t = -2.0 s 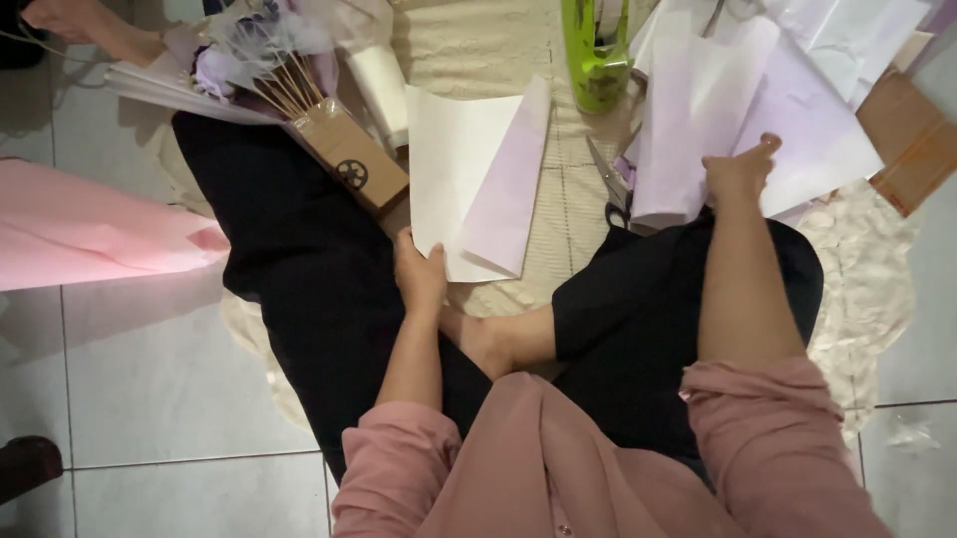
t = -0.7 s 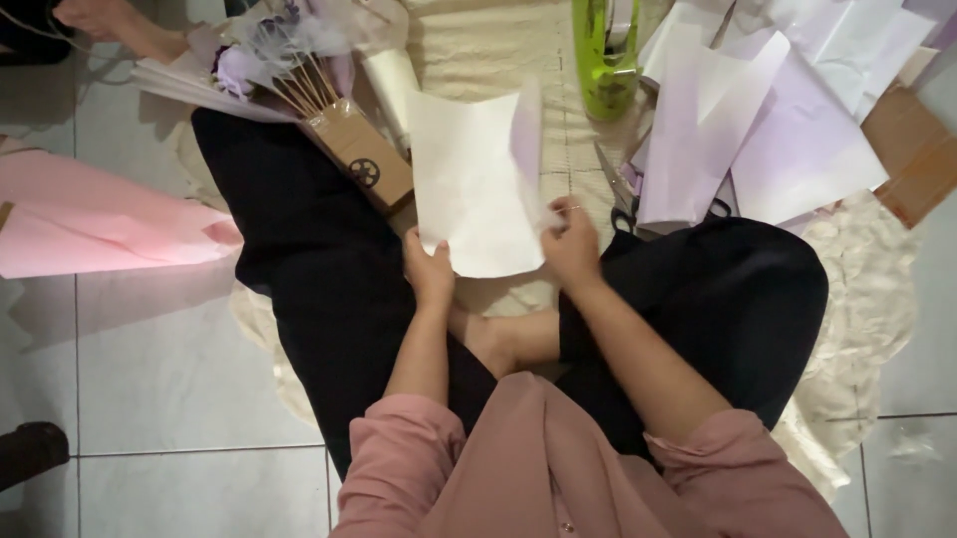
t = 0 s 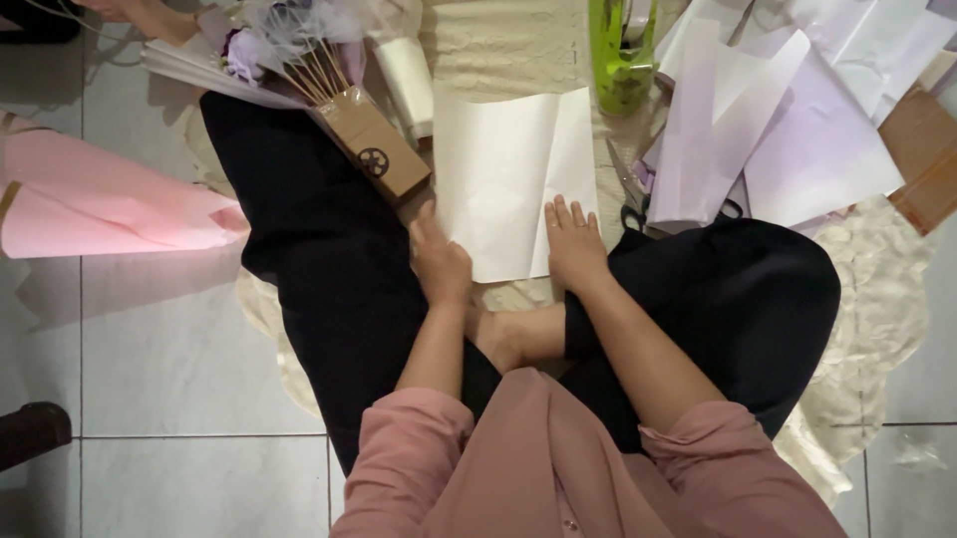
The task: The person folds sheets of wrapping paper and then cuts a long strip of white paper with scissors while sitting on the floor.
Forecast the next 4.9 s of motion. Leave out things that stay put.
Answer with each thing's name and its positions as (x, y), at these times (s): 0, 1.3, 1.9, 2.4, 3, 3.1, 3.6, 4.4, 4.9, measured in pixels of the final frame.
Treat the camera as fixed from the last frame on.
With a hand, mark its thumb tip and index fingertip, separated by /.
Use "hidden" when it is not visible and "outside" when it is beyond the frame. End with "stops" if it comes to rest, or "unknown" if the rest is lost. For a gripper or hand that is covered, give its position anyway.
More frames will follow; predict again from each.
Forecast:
white and lilac wrapping sheet: (516, 185) (536, 180) (531, 180) (530, 179) (531, 178) (532, 178) (532, 178) (545, 184) (547, 181)
left hand: (450, 246)/(432, 205) (499, 232)/(504, 190) (537, 238)/(506, 188) (535, 237)/(506, 188) (535, 239)/(508, 188) (536, 239)/(508, 188) (537, 240)/(508, 188) (515, 188)/(492, 152) (511, 139)/(480, 110)
right hand: (562, 254)/(549, 207) (536, 250)/(554, 200) (536, 251)/(554, 200) (542, 248)/(554, 204) (541, 245)/(555, 202) (541, 242)/(560, 198) (561, 228)/(567, 176) (524, 266)/(511, 250) (524, 268)/(510, 245)

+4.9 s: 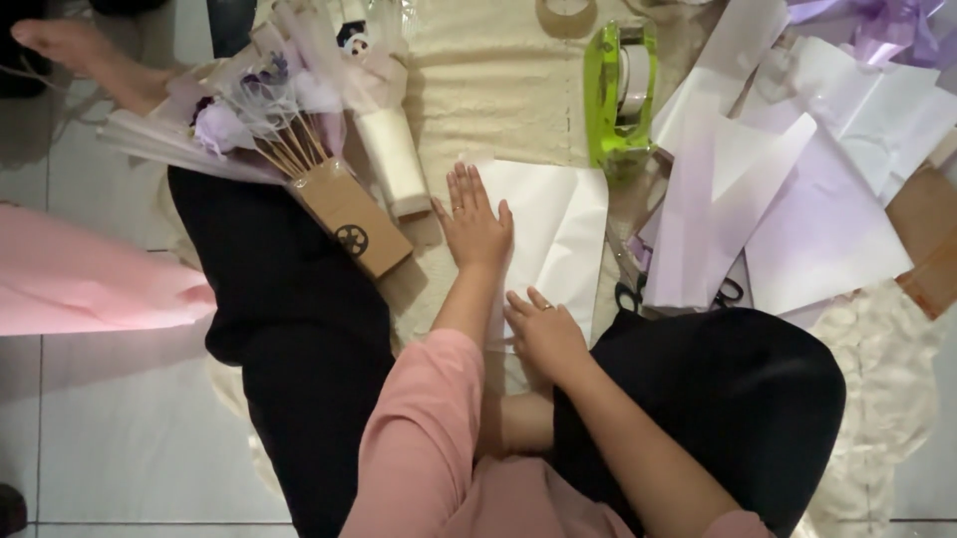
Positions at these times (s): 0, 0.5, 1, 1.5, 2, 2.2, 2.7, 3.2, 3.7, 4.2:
left hand: (504, 202)/(472, 170) (500, 202)/(470, 161) (514, 198)/(486, 161) (509, 305)/(495, 235) (502, 321)/(487, 233) (501, 320)/(481, 232) (508, 320)/(474, 231) (490, 237)/(468, 209) (480, 219)/(462, 180) (517, 295)/(487, 223)

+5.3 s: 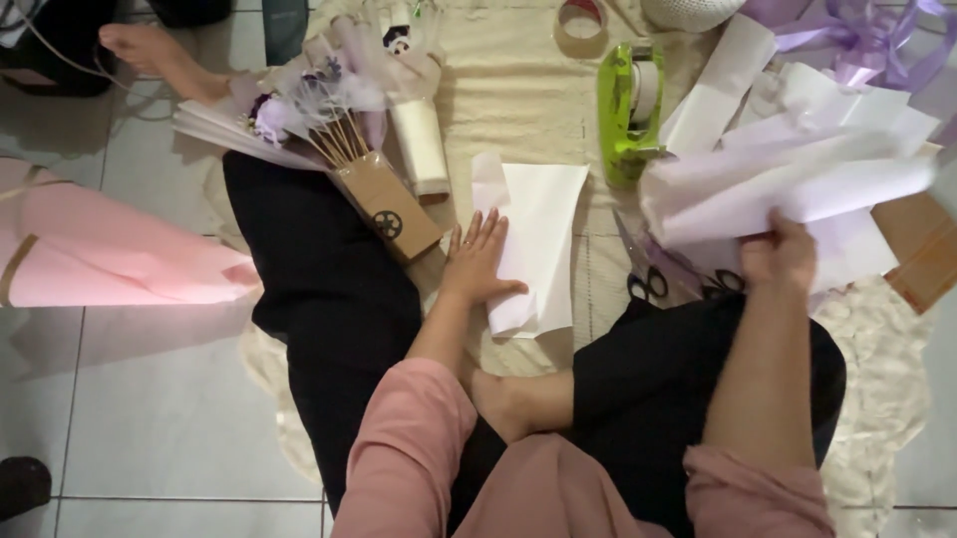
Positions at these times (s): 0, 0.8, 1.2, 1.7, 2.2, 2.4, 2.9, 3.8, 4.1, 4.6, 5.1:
white and lilac wrapping sheet: (529, 247) (509, 211) (496, 216) (502, 219) (503, 211) (502, 210) (502, 208) (501, 213) (500, 214) (501, 212) (525, 247)
folded lilac wrapping sheet: (781, 185) (549, 259) (552, 259) (558, 264) (555, 264) (552, 264) (553, 264) (548, 264) (547, 263) (550, 257) (786, 205)
left hand: (532, 290)/(506, 219) (506, 278)/(501, 228) (521, 292)/(509, 213) (519, 289)/(501, 215) (519, 273)/(509, 218) (519, 274)/(509, 219) (519, 273)/(508, 219) (504, 266)/(498, 212) (496, 262)/(494, 209) (498, 253)/(491, 207) (506, 247)/(483, 209)
right hand: (769, 200)/(778, 195) (573, 270)/(592, 229) (581, 273)/(598, 228) (531, 287)/(543, 254) (521, 290)/(539, 253) (554, 259)/(562, 233) (548, 253)/(570, 221) (545, 257)/(563, 223) (541, 258)/(559, 223) (582, 260)/(608, 229) (825, 230)/(901, 215)

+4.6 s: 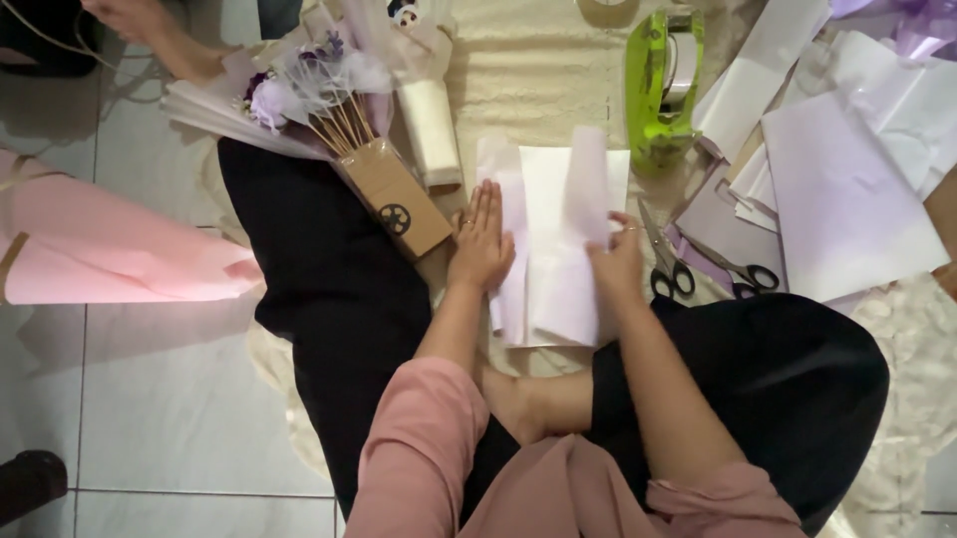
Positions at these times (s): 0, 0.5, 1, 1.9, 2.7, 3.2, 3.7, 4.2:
white and lilac wrapping sheet: (508, 194) (534, 231) (538, 231) (541, 229) (557, 226) stops
folded lilac wrapping sheet: (559, 242) (813, 195) stops
left hand: (505, 237)/(498, 189) (514, 231)/(490, 191) (519, 234)/(493, 197) (542, 274)/(496, 195) (542, 274)/(498, 194) (541, 273)/(497, 195) (544, 275)/(500, 194) (565, 315)/(554, 260)
right hand: (593, 244)/(621, 212) (856, 214)/(942, 199) (668, 109)/(675, 123) (669, 170)/(673, 170) (561, 256)/(567, 215) (544, 256)/(560, 234) (554, 270)/(547, 250) (592, 260)/(632, 233)

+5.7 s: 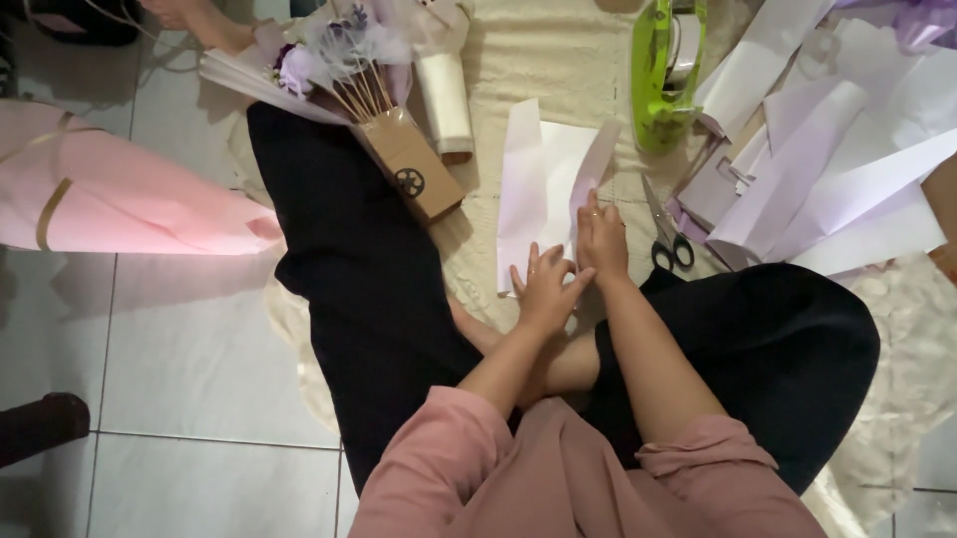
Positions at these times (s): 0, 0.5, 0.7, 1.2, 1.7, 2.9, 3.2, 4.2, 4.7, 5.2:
white and lilac wrapping sheet: (552, 202) (549, 207) (554, 207) (560, 209) (562, 208) (539, 217) (537, 217) stops
left hand: (596, 269)/(578, 278) (573, 288)/(565, 284) (567, 285)/(560, 283) (573, 289)/(559, 259) (580, 302)/(578, 256) (578, 310)/(574, 259) (580, 313)/(574, 258) (578, 312)/(576, 261) (578, 319)/(575, 264) (576, 254)/(573, 252)
right hand: (580, 211)/(590, 189) (575, 216)/(585, 173) (580, 205)/(598, 167) (579, 195)/(599, 158) (577, 193)/(599, 157) (549, 202)/(559, 164) (558, 201)/(568, 164) (560, 193)/(562, 159) (556, 198)/(565, 163) (556, 199)/(566, 169)

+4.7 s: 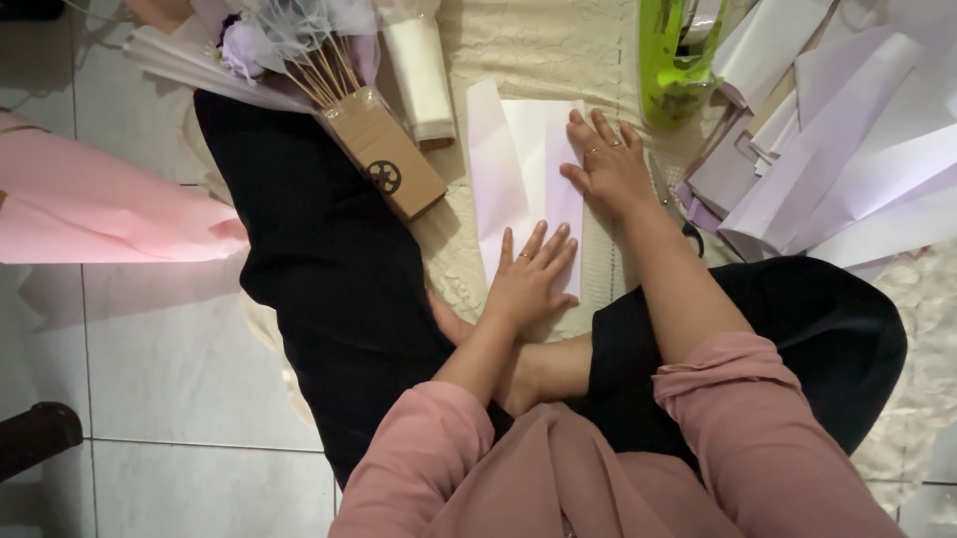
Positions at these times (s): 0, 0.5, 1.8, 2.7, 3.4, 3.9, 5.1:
white and lilac wrapping sheet: (528, 191) (527, 187) (525, 195) (526, 194) (528, 199) (532, 198) (534, 167)
black-handled scissors: (673, 214) (673, 214) hidden hidden hidden hidden (615, 221)
left hand: (581, 300)/(578, 240) (579, 226)/(575, 223) (576, 304)/(582, 237) (587, 254)/(577, 196) (582, 302)/(575, 229) (584, 306)/(578, 231) (551, 221)/(487, 189)
right hand: (556, 165)/(567, 124) (555, 167)/(567, 131) (569, 201)/(565, 133) (576, 204)/(565, 133) (567, 223)/(575, 132) (583, 145)/(581, 111) (568, 233)/(579, 239)

